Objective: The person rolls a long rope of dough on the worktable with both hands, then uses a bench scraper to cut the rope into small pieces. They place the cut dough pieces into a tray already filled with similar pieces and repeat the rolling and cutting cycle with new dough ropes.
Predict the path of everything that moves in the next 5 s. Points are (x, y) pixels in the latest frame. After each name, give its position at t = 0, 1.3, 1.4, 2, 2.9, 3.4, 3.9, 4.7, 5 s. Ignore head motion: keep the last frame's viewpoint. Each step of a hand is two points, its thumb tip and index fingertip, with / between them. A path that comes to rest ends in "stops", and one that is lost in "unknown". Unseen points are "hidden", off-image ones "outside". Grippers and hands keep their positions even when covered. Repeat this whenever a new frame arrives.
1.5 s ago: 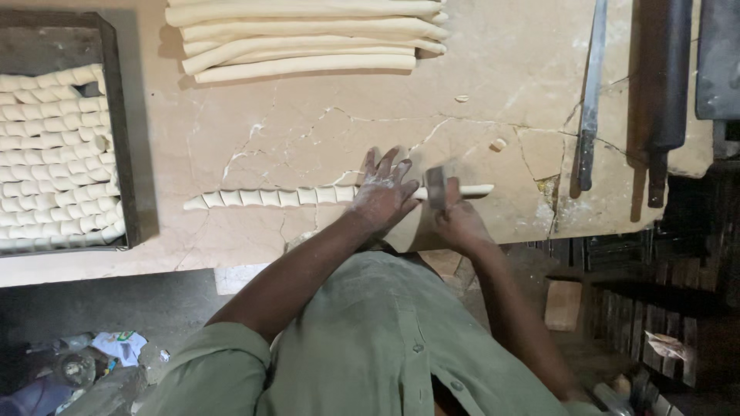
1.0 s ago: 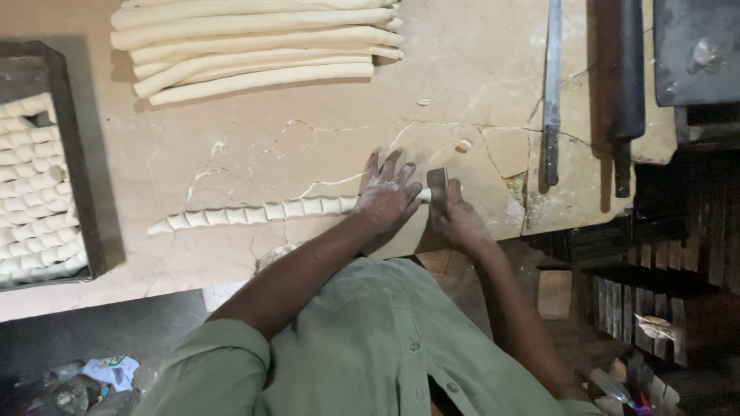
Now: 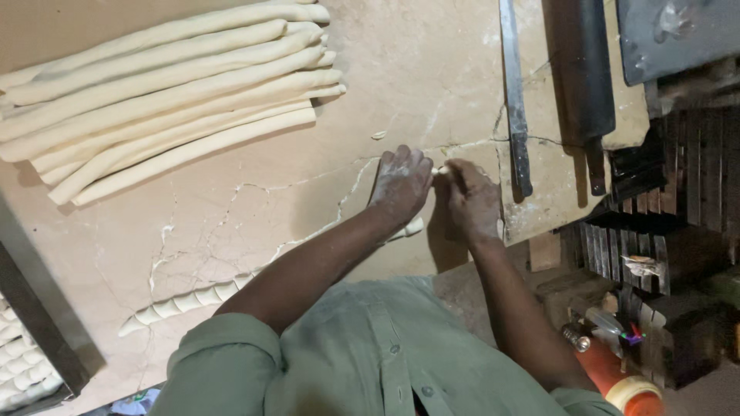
long dough rope: (245, 281) (280, 277) (266, 280) (17, 273) outside stops
long dough rope: (194, 150) (194, 150) (194, 150) (194, 150) (194, 150) (194, 150) (194, 150) (194, 150) (202, 177)
small round dough lump: (439, 170) hidden hidden hidden hidden (396, 156) stops
short strip of dough pieces: hidden hidden hidden (340, 260) (340, 260) (360, 246) (155, 261) outside outside
left hand: (436, 178)/(429, 167) (175, 304)/(133, 280) (212, 304)/(181, 279) (13, 277)/(7, 244) (36, 282)/outside (349, 280)/(351, 243) (168, 265)/(149, 237) outside (190, 209)/(159, 163)
right hand: (450, 172)/(448, 161) (299, 228)/(320, 183) (274, 279)/(276, 242) (69, 275)/(53, 255) (104, 284)/(70, 269) (387, 229)/(378, 198) (182, 256)/(165, 246) (61, 203)/(9, 171) (237, 222)/(241, 183)

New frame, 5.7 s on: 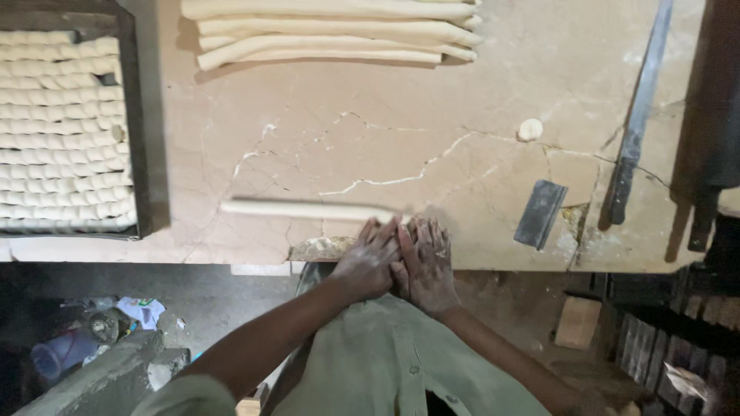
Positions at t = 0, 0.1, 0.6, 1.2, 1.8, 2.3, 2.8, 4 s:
metal bench scraper: (540, 214) (540, 214) (540, 214) (540, 214) (540, 214) (540, 214) (544, 200) (268, 183)
long dough rope: (335, 211) (337, 217) (330, 173) (339, 150) (344, 204) (344, 192) (341, 205) (341, 196)
left hand: (397, 272)/(406, 234) (382, 260)/(392, 219) (357, 165)/(355, 123) (320, 117)/(317, 73) (277, 209)/(265, 174) (255, 194)/(235, 158) (342, 224)/(334, 188) (254, 202)/(257, 175)
right hand: (393, 257)/(406, 220) (389, 235)/(409, 195) (370, 146)/(374, 103) (346, 98)/(380, 57) (414, 202)/(431, 171) (419, 204)/(445, 158) (520, 200)/(587, 209) (288, 209)/(300, 172)

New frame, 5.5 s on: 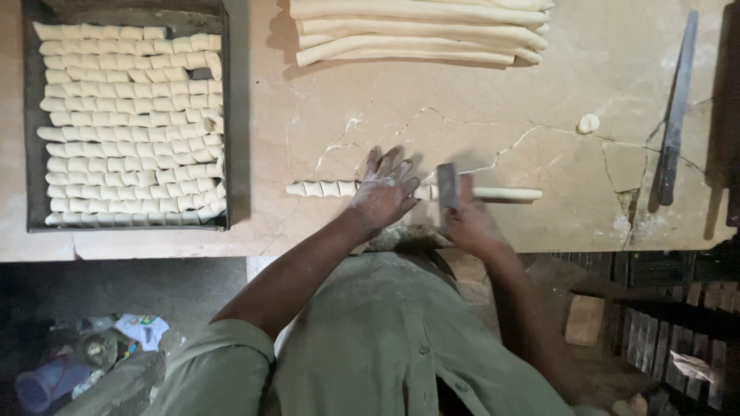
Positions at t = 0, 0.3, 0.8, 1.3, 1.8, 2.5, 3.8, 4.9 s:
metal bench scraper: (447, 187) (478, 193) (505, 193) (531, 193) (558, 202) (538, 184) (594, 176) (594, 176)
small round dough lump: (589, 122) (589, 122) (589, 122) (589, 122) (589, 122) (589, 122) (420, 131) (223, 73)
left hand: (417, 203)/(416, 179) (436, 203)/(435, 175) (467, 204)/(462, 181) (493, 204)/(487, 182) (525, 201)/(524, 180) (536, 187)/(534, 179) (421, 137)/(419, 127) (221, 86)/(216, 68)
right hand: (447, 209)/(459, 178) (469, 211)/(472, 176) (495, 207)/(506, 182) (524, 207)/(536, 187) (551, 215)/(572, 198) (530, 208)/(549, 186) (551, 195)/(539, 205) (89, 52)/(138, 126)

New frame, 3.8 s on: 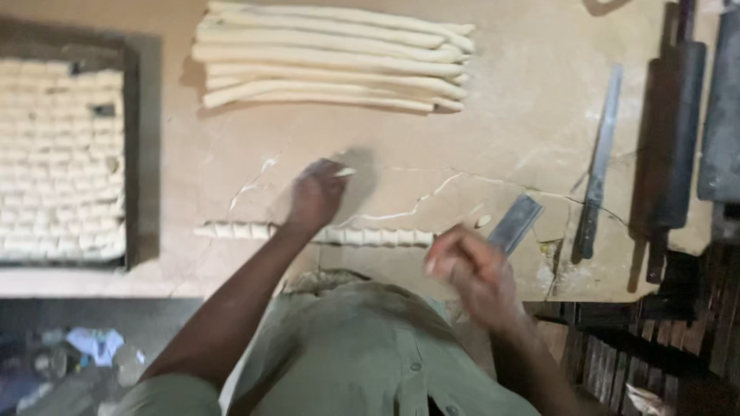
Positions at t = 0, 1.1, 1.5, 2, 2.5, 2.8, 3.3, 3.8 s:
long dough rope: (330, 235) (330, 235) (330, 235) (327, 231) (184, 131) (40, 51) (33, 50) (33, 50)
small round dough lump: (342, 172) (132, 109) (115, 103) stops
short strip of dough pieces: hidden hidden hidden hidden (404, 235) (404, 235) (404, 235) (442, 238)
left hand: (345, 178)/(344, 167) (132, 123)/(126, 105) (129, 150)/(119, 129) (285, 242)/(278, 209) (167, 145)/(171, 118) (75, 82)/(49, 34) (179, 117)/(165, 88) (445, 255)/(460, 227)
right hand: (440, 258)/(433, 265) outside outside/(24, 345) (325, 251)/(328, 216) (220, 151)/(216, 125) (130, 84)/(116, 58) (279, 229)/(282, 219) (451, 249)/(466, 227)

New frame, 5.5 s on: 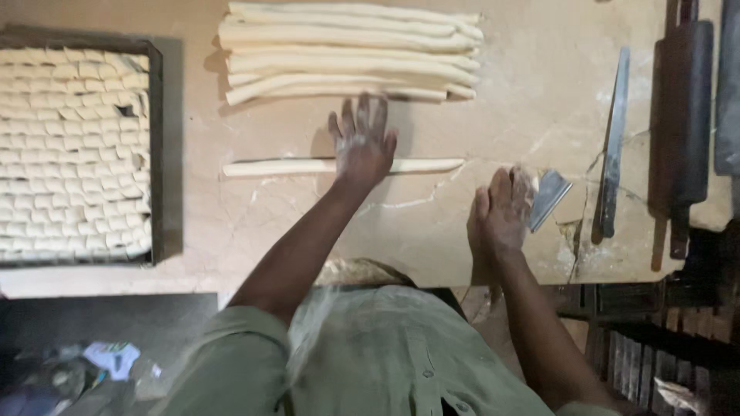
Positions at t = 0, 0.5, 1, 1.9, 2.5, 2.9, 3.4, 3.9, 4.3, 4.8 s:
metal bench scraper: (547, 199) (547, 199) (547, 199) (547, 199) (547, 199) (547, 199) (513, 208) (258, 219) (276, 217) (314, 216)
long dough rope: (345, 166) (351, 248) (353, 191) (362, 240) (358, 188) (357, 240) (362, 222) (348, 225) (351, 225) (360, 223)
left hand: (398, 133)/(383, 92) (328, 288)/(335, 249) (314, 170)/(306, 130) (282, 266)/(287, 228) (268, 165)/(248, 127) (294, 275)/(271, 242) (286, 226)/(288, 207) (242, 233)/(242, 211) (258, 232)/(261, 208) (290, 233)/(293, 207)
right hand: (479, 190)/(504, 166) (372, 273)/(369, 238) (309, 180)/(305, 145) (381, 259)/(405, 226) (437, 161)/(466, 130) (482, 247)/(501, 238) (504, 212)/(520, 190) (267, 246)/(277, 211) (287, 238)/(294, 209) (321, 239)/(332, 209)

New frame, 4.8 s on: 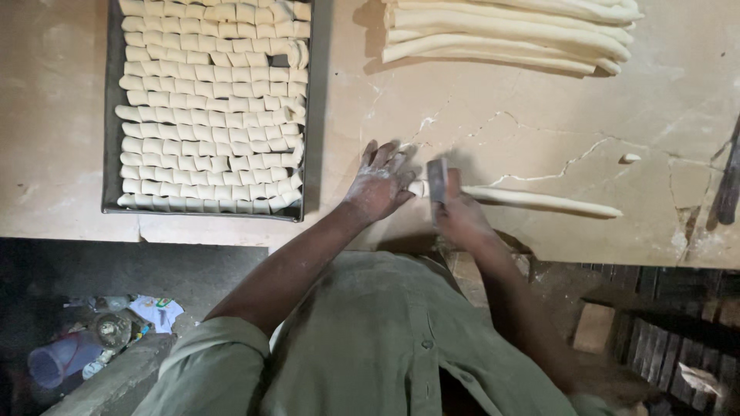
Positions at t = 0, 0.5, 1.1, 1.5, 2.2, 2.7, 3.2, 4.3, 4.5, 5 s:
metal bench scraper: (437, 184) (470, 188) (519, 200) (525, 205) (520, 206) (521, 195) (535, 194) (612, 216) (598, 215) (657, 197)
left hand: (410, 199)/(413, 173) (440, 203)/(440, 179) (473, 203)/(471, 175) (476, 191)/(479, 173) (477, 208)/(473, 183) (483, 202)/(481, 185) (511, 206)/(513, 184) (567, 215)/(566, 197) (589, 222)/(589, 199) (626, 209)/(626, 193)
right hand: (439, 207)/(452, 178) (470, 210)/(488, 176) (514, 216)/(529, 191) (522, 220)/(538, 193) (522, 223)/(533, 202) (515, 204)/(527, 179) (536, 216)/(551, 189) (604, 229)/(624, 210) (595, 229)/(615, 213) (637, 197)/(639, 190)

